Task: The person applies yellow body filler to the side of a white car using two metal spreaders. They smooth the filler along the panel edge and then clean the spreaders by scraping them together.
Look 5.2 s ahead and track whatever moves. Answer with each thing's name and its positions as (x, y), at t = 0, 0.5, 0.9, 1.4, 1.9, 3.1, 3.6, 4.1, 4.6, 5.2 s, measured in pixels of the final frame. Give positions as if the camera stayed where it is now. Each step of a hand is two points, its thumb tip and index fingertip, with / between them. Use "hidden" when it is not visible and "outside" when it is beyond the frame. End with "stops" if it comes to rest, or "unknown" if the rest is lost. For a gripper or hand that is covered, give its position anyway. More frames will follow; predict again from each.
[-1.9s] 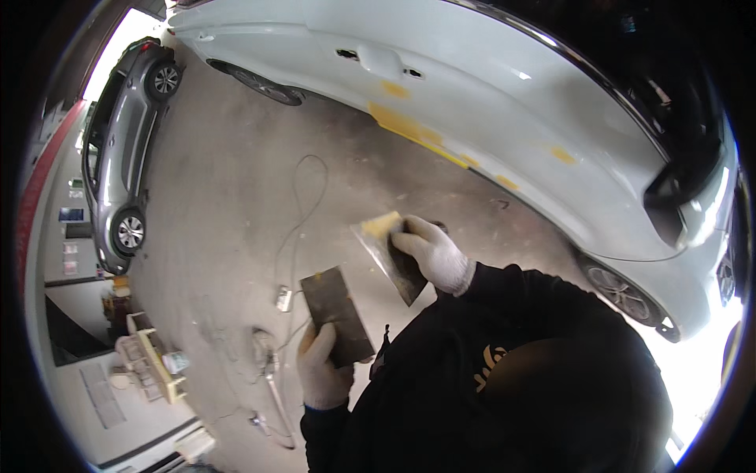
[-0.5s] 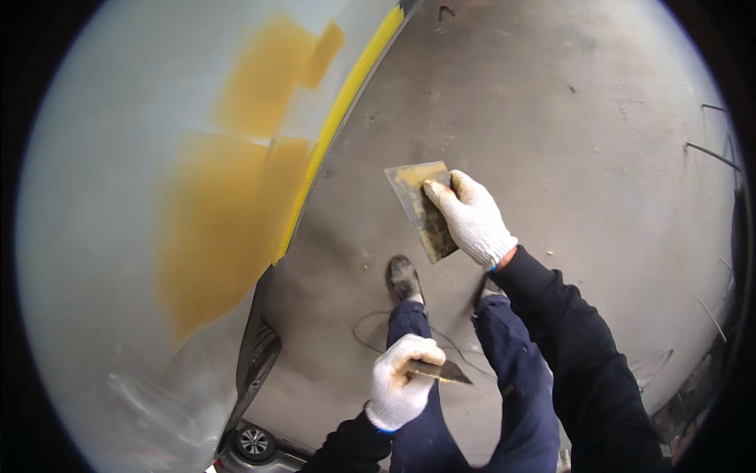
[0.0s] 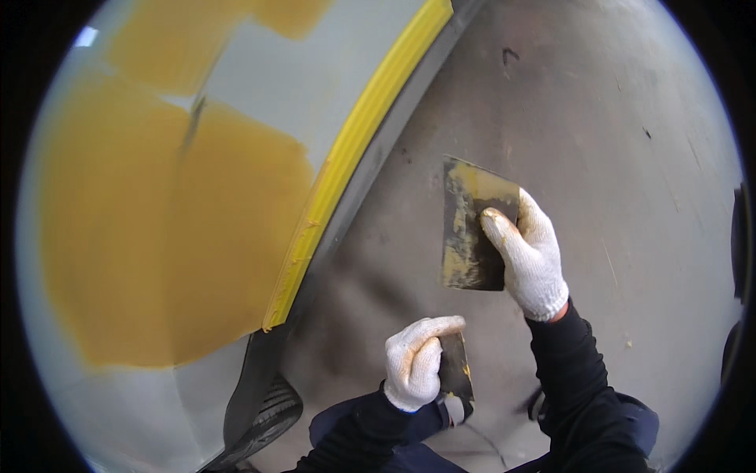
metal spreader with yellow smears: (477, 225) (406, 225) (397, 203) (392, 202) (396, 193) (408, 193) (404, 193) (369, 247) (356, 279) (350, 281)
dark metal spreader: (456, 367) (409, 328) (405, 322) (400, 329) (439, 342) (512, 398) (529, 400) (523, 410) (526, 415) (545, 401)
left hand: (432, 342)/(454, 320) (370, 296)/(386, 282) (359, 291)/(379, 281) (351, 301)/(371, 290) (398, 310)/(415, 300) (500, 360)/(505, 352) (517, 359)/(521, 349) (516, 369)/(518, 359) (523, 377)/(524, 363) (543, 363)/(545, 344)
right hand: (488, 210)/(479, 190) (410, 205)/(402, 186) (403, 185)/(398, 173) (397, 183)/(392, 170) (401, 173)/(396, 159) (412, 169)/(398, 153) (405, 171)/(394, 157) (364, 230)/(362, 213) (351, 266)/(351, 244) (347, 272)/(355, 253)

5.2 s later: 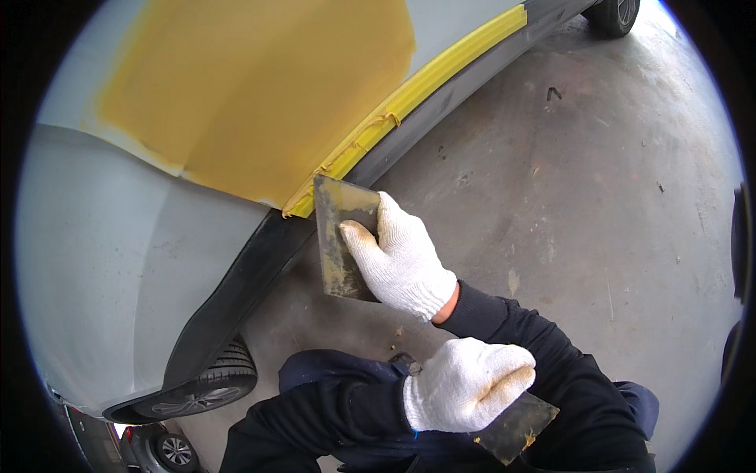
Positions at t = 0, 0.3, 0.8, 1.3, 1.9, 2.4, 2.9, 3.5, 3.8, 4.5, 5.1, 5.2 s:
metal spreader with yellow smears: (347, 238) (310, 260) (298, 269) (287, 275) (401, 248) (523, 211) (382, 208) (358, 210) (369, 245) (535, 201) (477, 201) (465, 189)
dark metal spreader: (516, 425) (488, 449) (482, 450) (477, 454) (483, 466) (495, 457) (490, 441) (476, 452) (479, 455) (486, 456) (505, 428) (507, 435)
left hand: (525, 379)/(531, 360) (504, 406)/(513, 386) (500, 412)/(511, 387) (497, 416)/(506, 393) (501, 427)/(507, 409) (512, 411)/(516, 396) (502, 404)/(507, 385) (491, 417)/(496, 399) (494, 418)/(500, 399) (509, 412)/(513, 399) (516, 384)/(519, 370) (519, 391)/(523, 374)
right hand: (347, 226)/(361, 214) (308, 251)/(327, 243) (296, 261)/(313, 249) (285, 270)/(303, 257) (397, 234)/(396, 213) (527, 198)/(523, 190) (379, 154)/(393, 146) (349, 160)/(362, 150) (351, 195)/(363, 183) (534, 161)/(541, 160) (499, 157)/(477, 170) (480, 155)/(462, 163)

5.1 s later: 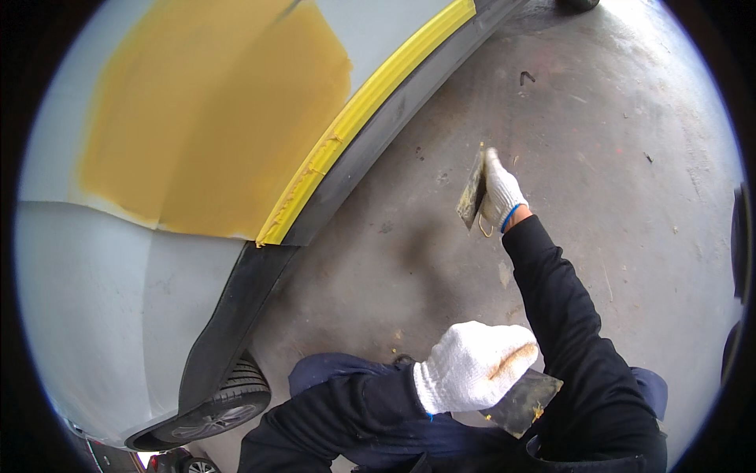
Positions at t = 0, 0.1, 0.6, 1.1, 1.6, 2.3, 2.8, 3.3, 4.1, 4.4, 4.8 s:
metal spreader with yellow smears: (472, 192) (459, 180) (411, 166) (410, 206) (437, 208) (416, 156) (390, 136) (362, 157) (315, 186) (295, 213) (285, 229)
dark metal spreader: (523, 402) (526, 408) (498, 437) (376, 282) (373, 287) (386, 312) (395, 352) (405, 356) (432, 370) (428, 380) (427, 389)
left hand: (528, 356)/(529, 342) (532, 361)/(534, 344) (508, 393)/(516, 375) (345, 225)/(392, 242) (351, 238)/(376, 262) (355, 252)/(393, 296) (374, 285)/(406, 336) (388, 298)/(419, 342) (412, 302)/(437, 349) (412, 312)/(440, 358) (409, 324)/(438, 363)
right hand: (490, 147)/(470, 163) (470, 146)/(454, 156) (420, 145)/(416, 128) (424, 264)/(401, 257) (464, 214)/(444, 196) (409, 118)/(424, 111) (370, 101)/(411, 92) (339, 130)/(383, 116) (288, 198)/(330, 170) (268, 228)/(308, 201) (261, 241)/(297, 212)

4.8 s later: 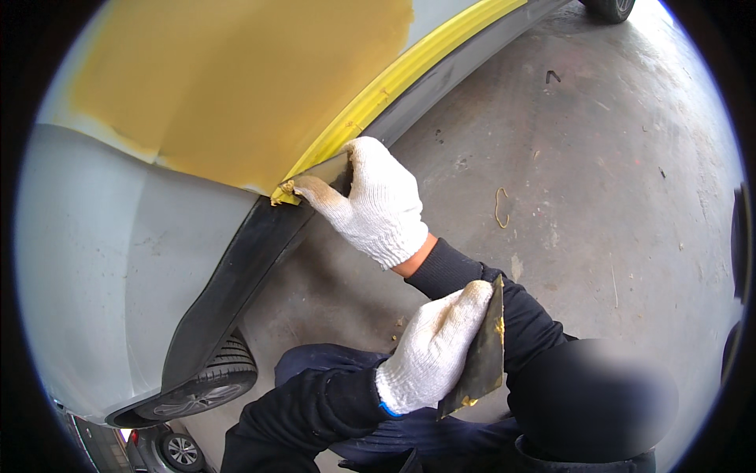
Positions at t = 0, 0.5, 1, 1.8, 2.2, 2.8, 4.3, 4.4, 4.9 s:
metal spreader with yellow smears: (328, 175) (380, 162) (419, 115) (398, 136) (390, 153) (368, 172) (337, 196) (338, 198) (332, 201)
dark metal spreader: (482, 354) (478, 355) (477, 358) (488, 355) (493, 364) (514, 366) (519, 371) stops
left hand: (470, 281)/(491, 327) (463, 287)/(481, 336) (462, 287)/(481, 338) (480, 288)/(494, 334) (487, 294)/(500, 335) (516, 316)/(522, 314) (514, 326)/(519, 309) stops
right hand: (300, 185)/(342, 159) (366, 135)/(403, 134) (404, 87)/(436, 87) (386, 106)/(414, 107) (367, 131)/(401, 126) (345, 154)/(380, 142) (321, 204)/(348, 186) (322, 206)/(349, 188) (319, 209)/(344, 201)

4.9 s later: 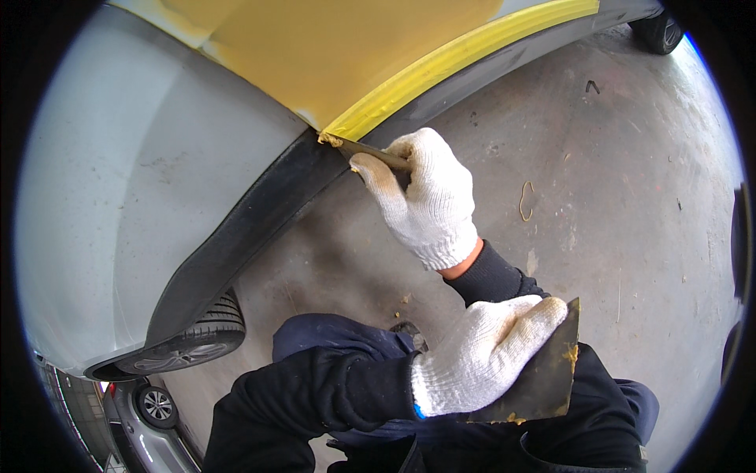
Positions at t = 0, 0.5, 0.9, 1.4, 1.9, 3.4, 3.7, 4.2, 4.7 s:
metal spreader with yellow smears: (373, 157) (370, 160) (354, 164) (535, 141) (521, 235) (568, 151) (524, 163) (536, 172) (535, 184)
dark metal spreader: (542, 371) (542, 370) (540, 369) (487, 257) (485, 169) (501, 224) (511, 253) (501, 256) (478, 252)
left hand: (548, 325)/(549, 308) (548, 320)/(550, 315) (546, 325)/(548, 308) (441, 180)/(499, 226) (457, 146)/(502, 183) (491, 148)/(511, 214) (509, 172)/(512, 217) (493, 169)/(509, 195) (477, 147)/(501, 165)
right hand: (357, 163)/(386, 160) (355, 168)/(381, 164) (348, 174)/(371, 169) (559, 109)/(555, 107) (514, 285)/(501, 296) (592, 119)/(567, 120) (538, 131)/(512, 131) (552, 132)/(522, 124) (559, 140)/(526, 125)

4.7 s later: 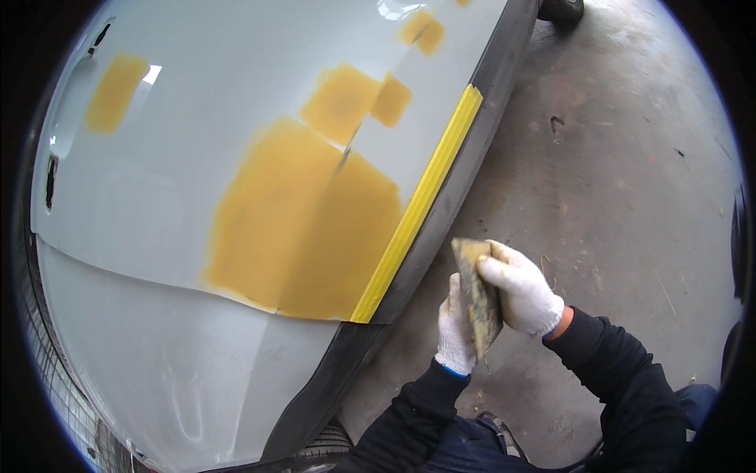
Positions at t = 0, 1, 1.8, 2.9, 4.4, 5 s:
metal spreader with yellow smears: (478, 296) (480, 289) (476, 290) (493, 282) (514, 213) (497, 227)
dark metal spreader: (480, 346) (484, 343) (485, 346) (523, 314) (478, 304) (417, 273)
left hand: (449, 281)/(479, 277) (456, 293)/(491, 296) (456, 294)/(487, 295) (489, 274)/(523, 284) (458, 281)/(470, 278) (419, 280)/(414, 270)
right hand: (477, 261)/(463, 257) (476, 253)/(464, 254) (473, 257)/(461, 255) (491, 249)/(488, 263) (529, 182)/(510, 187) (508, 206)/(503, 201)

